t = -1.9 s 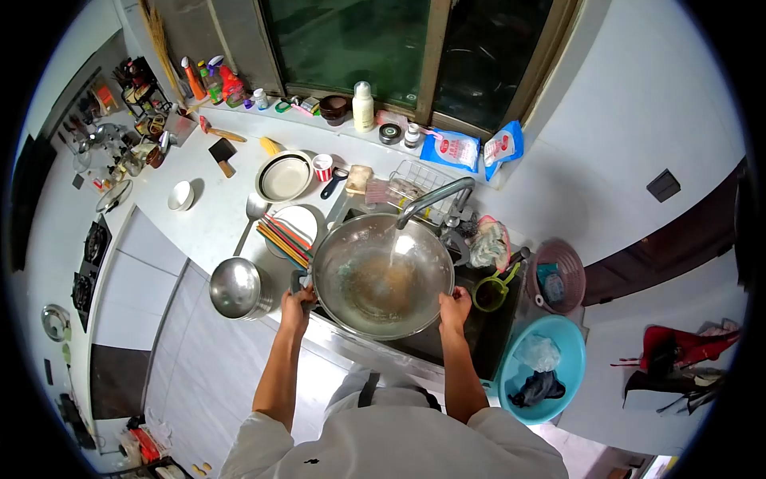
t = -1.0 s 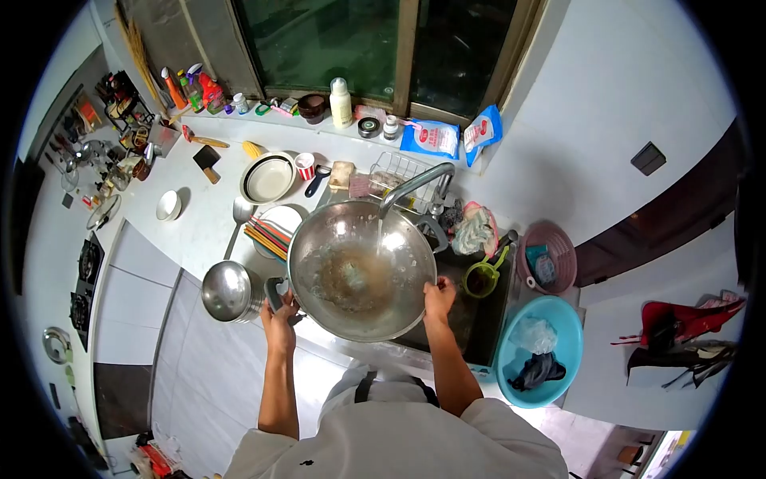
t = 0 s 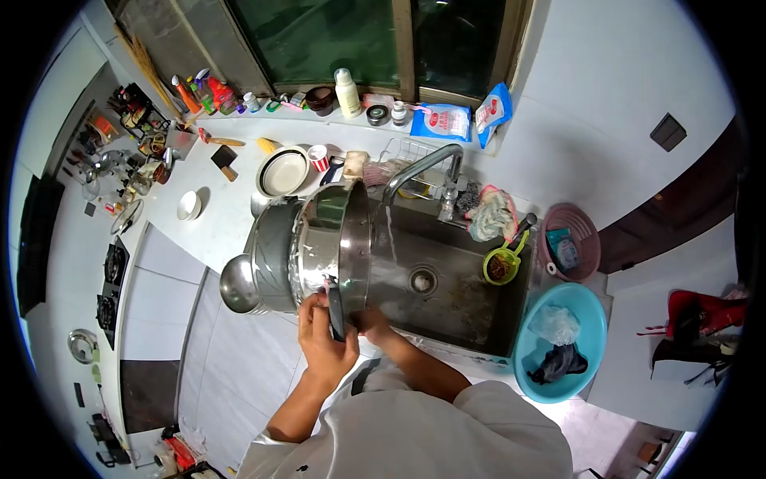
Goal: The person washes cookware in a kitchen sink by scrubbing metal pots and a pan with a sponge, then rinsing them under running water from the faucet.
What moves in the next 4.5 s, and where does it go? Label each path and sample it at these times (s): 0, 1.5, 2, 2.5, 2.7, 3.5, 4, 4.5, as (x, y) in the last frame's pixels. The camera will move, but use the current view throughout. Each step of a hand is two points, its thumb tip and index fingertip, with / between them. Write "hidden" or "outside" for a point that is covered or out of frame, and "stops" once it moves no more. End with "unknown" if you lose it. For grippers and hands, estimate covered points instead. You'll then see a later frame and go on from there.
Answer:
large steel wok with two handles: (321, 254) (369, 255) (359, 261) (351, 271) (352, 270) (342, 286) (335, 296) (329, 295)
left hand: (344, 326)/(332, 303) (327, 306)/(313, 283) (308, 319)/(300, 310) (294, 334)/(288, 331) (289, 326)/(284, 321) (265, 326)/(263, 320) (266, 347)/(261, 341) (269, 357)/(266, 354)
right hand: (346, 308)/(342, 299) (424, 289)/(434, 274) (426, 273)/(433, 260) (419, 266)/(419, 259) (421, 269)/(421, 263) (409, 281)/(415, 282) (399, 263)/(412, 254) (383, 249)/(397, 233)

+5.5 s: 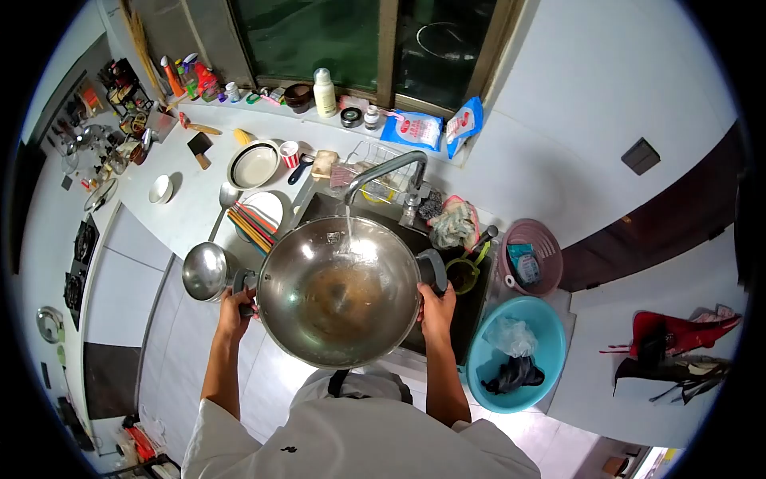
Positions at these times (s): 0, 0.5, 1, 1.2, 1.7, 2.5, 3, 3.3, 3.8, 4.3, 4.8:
large steel wok with two handles: (339, 291) (331, 300) (346, 302) (353, 301) (367, 297) (380, 297) (374, 287) (371, 289) (378, 292) (389, 290) (380, 286)
left hand: (246, 300)/(248, 291) (239, 310)/(238, 305) (251, 308)/(250, 302) (258, 302)/(257, 296) (272, 291)/(269, 286) (289, 276)/(287, 271) (302, 237)/(306, 233) (314, 228)/(318, 224) (339, 216)/(344, 217) (369, 215)/(368, 214) (356, 202)/(357, 207)
right hand: (421, 283)/(428, 283) (412, 294)/(419, 294) (429, 301)/(435, 301) (436, 305)/(442, 303) (450, 307)/(455, 309) (460, 318)/(466, 321) (446, 336)/(447, 337) (438, 357)/(432, 362) (425, 375)/(414, 380) (423, 374)/(415, 379) (413, 369)/(410, 372)

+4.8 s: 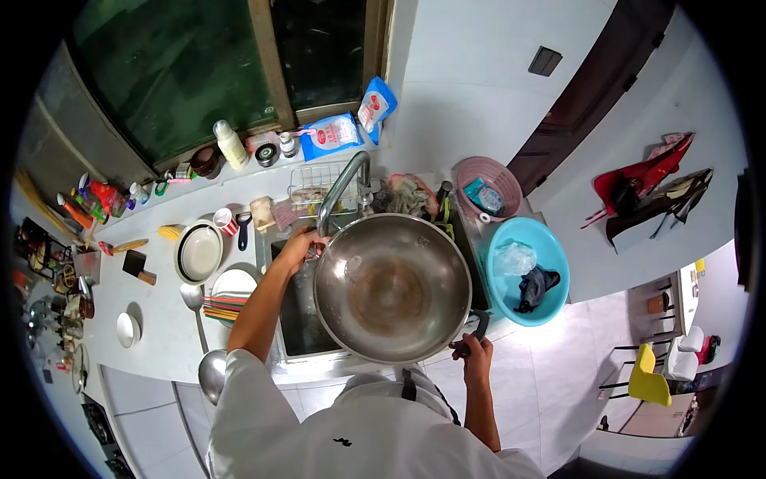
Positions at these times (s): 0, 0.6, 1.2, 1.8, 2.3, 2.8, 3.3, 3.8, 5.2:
large steel wok with two handles: (393, 289) (348, 305) (314, 303) (301, 288) (308, 291) (312, 292) (313, 310) (300, 316) (343, 288)
left hand: (323, 230)/(323, 234) (249, 286)/(257, 303) (231, 346)/(243, 364) (241, 356)/(256, 366) (250, 367)/(270, 376) (262, 375)/(283, 380) (277, 372)/(292, 383) (341, 350)/(332, 357) (255, 300)/(268, 309)
right hand: (467, 335)/(465, 339) (449, 286)/(449, 303) (372, 224)/(382, 239) (354, 216)/(359, 214) (363, 227)/(365, 227) (365, 236)/(368, 235) (359, 256)/(361, 255) (345, 279)/(336, 286) (426, 233)/(429, 254)

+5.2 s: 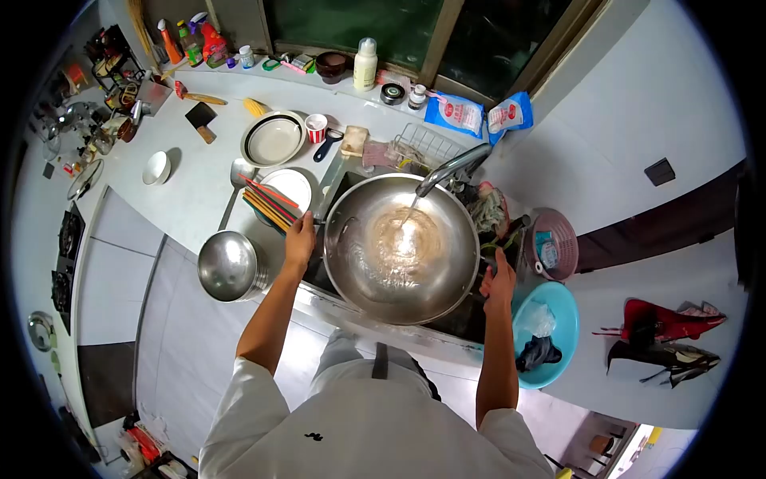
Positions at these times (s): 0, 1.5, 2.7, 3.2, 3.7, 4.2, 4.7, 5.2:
large steel wok with two handles: (401, 249) (419, 258) (395, 239) (373, 250) (375, 250) (373, 253) (382, 255) (409, 252)
curved chrome faucet spout: (452, 165) (452, 165) (452, 165) (452, 165) (452, 165) (461, 166) (471, 178) (464, 173)
left hand: (308, 210)/(314, 227) (343, 229)/(344, 233) (295, 219)/(297, 232) (304, 244)/(300, 257) (301, 255)/(295, 266) (297, 262)/(291, 272) (315, 261)/(308, 271) (377, 230)/(372, 239)
right hand: (501, 247)/(491, 267) (486, 312)/(484, 326) (465, 275)/(459, 277) (431, 289)/(425, 288) (445, 192)/(441, 187) (426, 190)/(425, 183) (442, 213)/(441, 204) (422, 285)/(431, 252)

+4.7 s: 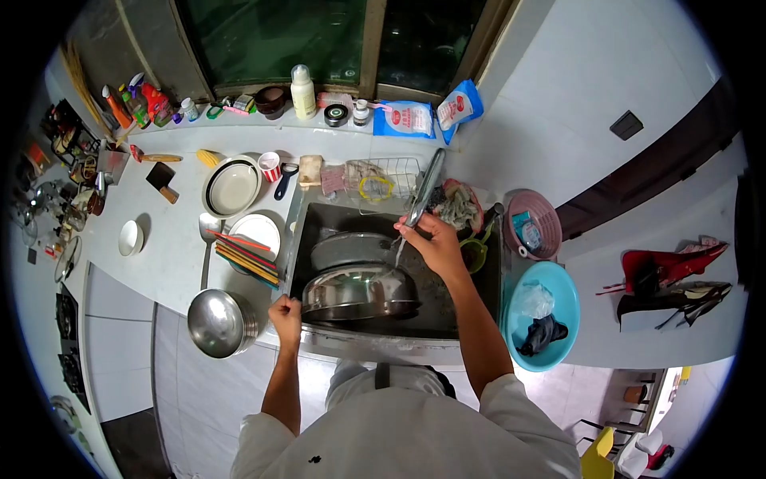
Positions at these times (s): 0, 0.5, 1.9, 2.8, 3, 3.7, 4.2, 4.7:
large steel wok with two handles: (359, 280) (383, 273) (373, 257) (367, 264) (371, 266) (394, 273) (384, 266) (384, 267)
curved chrome faucet spout: (427, 186) (420, 182) (420, 182) (420, 182) (420, 182) (415, 176) stops
left hand: (296, 302)/(292, 313) (346, 259)/(343, 269) (335, 254)/(334, 246) (361, 271)/(363, 266) (324, 270)/(322, 266) (371, 256)/(372, 255) (352, 253)/(349, 247) (355, 244)/(341, 240)
right hand: (404, 230)/(402, 221) (405, 302)/(406, 267) (419, 259)/(412, 243) (406, 263)/(411, 274) (421, 271)/(424, 280) (402, 212)/(403, 199) (421, 285)/(422, 252) (438, 280)/(438, 254)

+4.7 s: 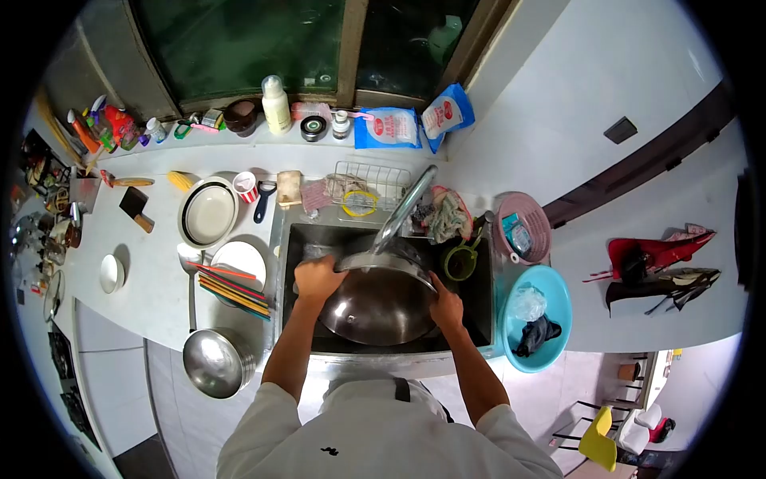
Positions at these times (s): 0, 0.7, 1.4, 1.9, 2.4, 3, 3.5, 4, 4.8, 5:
large steel wok with two handles: (378, 291) (376, 290) (372, 279) (369, 278) (376, 280) (374, 281) (378, 282) (380, 307) (398, 339) (402, 339)
left hand: (346, 270)/(331, 267) (358, 306)/(346, 288) (336, 278)/(340, 256) (379, 276)/(384, 262) (326, 306)/(319, 291) (322, 308)/(321, 309) (331, 313)/(329, 320) (320, 323)/(319, 321) (341, 351)/(344, 338) (433, 284)/(433, 263)
right hand: (434, 298)/(432, 271) (422, 282)/(415, 265) (428, 286)/(428, 272) (430, 273)/(437, 265) (438, 260)/(438, 275) (424, 232)/(431, 236) (430, 274)/(441, 287) (452, 336)/(454, 347) (449, 381)/(450, 385) (447, 384)/(450, 390)

